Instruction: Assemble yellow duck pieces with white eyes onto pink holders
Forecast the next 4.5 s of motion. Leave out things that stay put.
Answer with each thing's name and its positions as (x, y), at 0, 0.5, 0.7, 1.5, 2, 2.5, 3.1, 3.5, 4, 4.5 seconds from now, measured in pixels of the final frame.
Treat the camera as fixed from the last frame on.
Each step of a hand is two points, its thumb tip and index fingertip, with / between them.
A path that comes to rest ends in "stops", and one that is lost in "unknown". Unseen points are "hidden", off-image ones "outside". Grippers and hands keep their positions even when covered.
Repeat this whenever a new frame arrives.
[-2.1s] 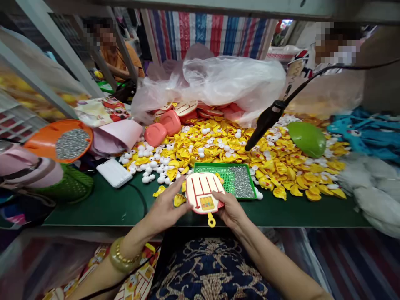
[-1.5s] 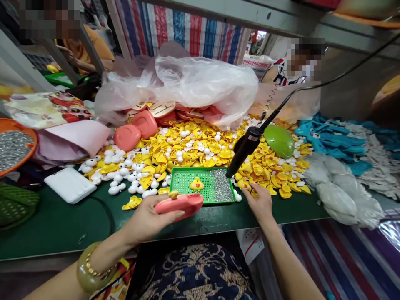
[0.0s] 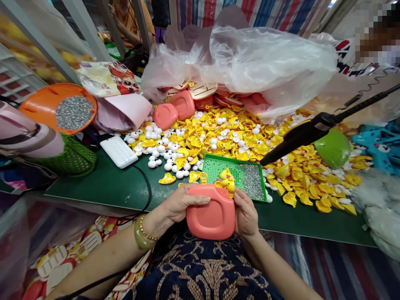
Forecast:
pink holder with cream face: (211, 212) (219, 215) (228, 224) (245, 250) (252, 256) (254, 242) (214, 227) (196, 215) (191, 218) (222, 210)
yellow duck front piece: (226, 186) (230, 186) (235, 190) (247, 210) (256, 214) (261, 204) (222, 189) (196, 180) (190, 185) (219, 181)
yellow duck back piece: hidden hidden hidden hidden hidden hidden hidden hidden (184, 154) (223, 176)
left hand: (211, 201)/(216, 193) (220, 199)/(223, 192) (229, 206)/(229, 201) unknown
right hand: (233, 193)/(227, 184) (236, 191)/(228, 185) (233, 201)/(228, 194) (248, 218)/(239, 209) (258, 223)/(248, 213) (262, 211)/(252, 205) (224, 196)/(212, 184) (206, 173)/(199, 168) (191, 158)/(188, 158) (224, 182)/(218, 171)

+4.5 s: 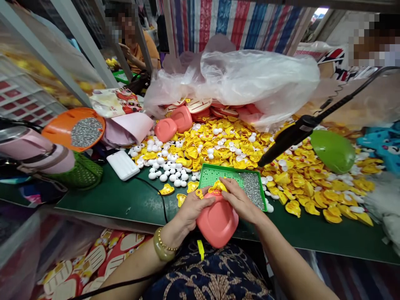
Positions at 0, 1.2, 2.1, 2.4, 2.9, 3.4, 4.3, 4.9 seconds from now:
pink holder with cream face: (217, 221) (217, 218) (211, 228) (214, 219) (225, 222) (219, 228) (206, 239) (170, 232)
yellow duck front piece: (214, 191) (219, 198) hidden hidden hidden hidden hidden hidden
yellow duck back piece: (219, 185) (222, 189) (216, 199) (219, 187) (233, 202) (245, 238) (216, 219) (168, 201)
white eye piece: hidden hidden hidden hidden (272, 201) (249, 227) (220, 212) (172, 195)
yellow duck piece with red beak: (225, 184) (225, 184) (225, 184) (225, 184) (225, 184) (225, 184) (225, 184) (220, 176)
left hand: (219, 199)/(219, 189) (222, 207)/(224, 189) (213, 203)/(218, 197) (221, 194)/(223, 189) (233, 206)/(234, 199) (236, 242)/(254, 213) (219, 228)/(227, 223) (168, 206)/(171, 200)
right hand: (220, 191)/(215, 180) (224, 193)/(226, 190) (217, 200)/(217, 201) (221, 191)/(218, 193) (272, 204)/(272, 196) (255, 230)/(248, 218) (225, 220)/(219, 209) (220, 175)/(220, 171)

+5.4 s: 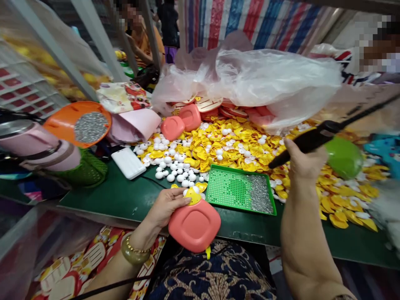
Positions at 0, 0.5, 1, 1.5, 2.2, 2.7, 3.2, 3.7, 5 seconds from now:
pink holder with cream face: (194, 225) (228, 220) (232, 219) (231, 220) (229, 226) (228, 225) (230, 227) (230, 222) (229, 223)
yellow duck back piece: (193, 197) (226, 191) (230, 191) (229, 192) (228, 193) (226, 192) (229, 194) stops
white eye piece: (191, 190) (224, 186) (228, 186) (228, 187) (226, 189) (223, 190) (227, 189) (229, 190) (226, 189)
black electric screwdriver: (306, 142) (307, 176) (288, 179) (283, 180) (276, 182) (269, 185) (289, 190) (287, 188) (292, 185)
left hand: (193, 200)/(193, 192) (228, 194)/(227, 193) (232, 194)/(230, 194) (231, 194)/(230, 193) (231, 196)/(223, 198) (231, 196)/(222, 198) (231, 196)/(223, 199) (231, 197)/(228, 195) (231, 197)/(225, 196)
right hand: (287, 141)/(312, 137) (281, 182)/(286, 169) (267, 188)/(265, 173) (263, 189)/(262, 172) unknown

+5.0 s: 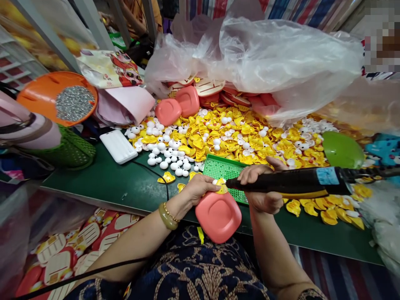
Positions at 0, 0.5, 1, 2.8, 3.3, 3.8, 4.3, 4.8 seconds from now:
black electric screwdriver: (292, 182) (273, 172) (273, 171) (377, 163) stops
pink holder with cream face: hidden hidden hidden hidden hidden (279, 224) (194, 193) (194, 200)
right hand: (272, 195)/(270, 161) (250, 186)/(239, 164) (244, 177)/(239, 158) unknown

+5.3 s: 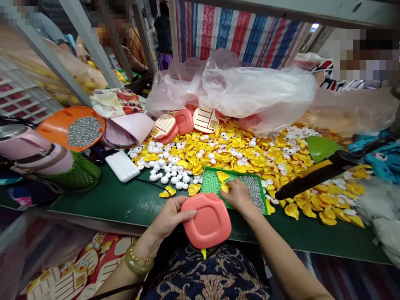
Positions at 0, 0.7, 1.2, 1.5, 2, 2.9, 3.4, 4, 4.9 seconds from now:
pink holder with cream face: (206, 220) (223, 224) (222, 225) (219, 225) (213, 223) (202, 225) (207, 230) (207, 237) (215, 220)
yellow duck front piece: (225, 187) (233, 195) (230, 192) (227, 192) (219, 190) (200, 191) (206, 200) hidden hidden
yellow duck back piece: (223, 176) (223, 176) (223, 176) (223, 176) (223, 176) (222, 189) (205, 194) (201, 201) (216, 197)
left hand: (197, 213)/(198, 208) (213, 212)/(213, 206) (213, 209)/(212, 206) (213, 209)/(211, 207) (210, 205)/(210, 202) (200, 203)/(201, 198) (208, 208)/(211, 203) (212, 207)/(217, 207) (217, 205)/(223, 208)
right hand: (221, 189)/(223, 186) (240, 196)/(229, 190) (236, 193)/(228, 188) (231, 190)/(225, 188) (219, 198)/(214, 194) (225, 185)/(224, 187) (216, 200)/(210, 188) (216, 209)/(208, 200) (220, 203)/(221, 199)

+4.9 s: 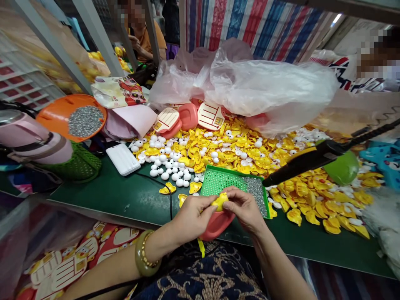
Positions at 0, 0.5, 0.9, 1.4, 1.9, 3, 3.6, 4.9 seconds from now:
black electric screwdriver: (304, 162) (304, 162) (304, 162) (304, 162) (304, 162) (304, 162) (304, 162) (287, 174)
pink holder with cream face: (216, 223) (226, 229) (209, 227) (175, 231) (202, 211) (207, 206) hidden (224, 218)
yellow duck back piece: (220, 201) (228, 201) (210, 204) (169, 207) (194, 209) (238, 224) (226, 223) (221, 190)
white eye piece: hidden hidden hidden (185, 182) (218, 164) (237, 216) (229, 213) (219, 185)
left hand: (219, 206)/(225, 210) (224, 213)/(233, 209) (215, 213)/(216, 213) (177, 214)/(180, 213) (195, 218)/(198, 205) (224, 222)/(234, 202) (223, 226)/(226, 217) (226, 196)/(223, 194)
right hand: (222, 205)/(223, 201) (222, 205)/(223, 206) (211, 209)/(209, 207) (184, 187)/(180, 186) (214, 165)/(214, 160) (236, 203)/(238, 214) (285, 204)/(268, 184) (267, 188)/(262, 172)

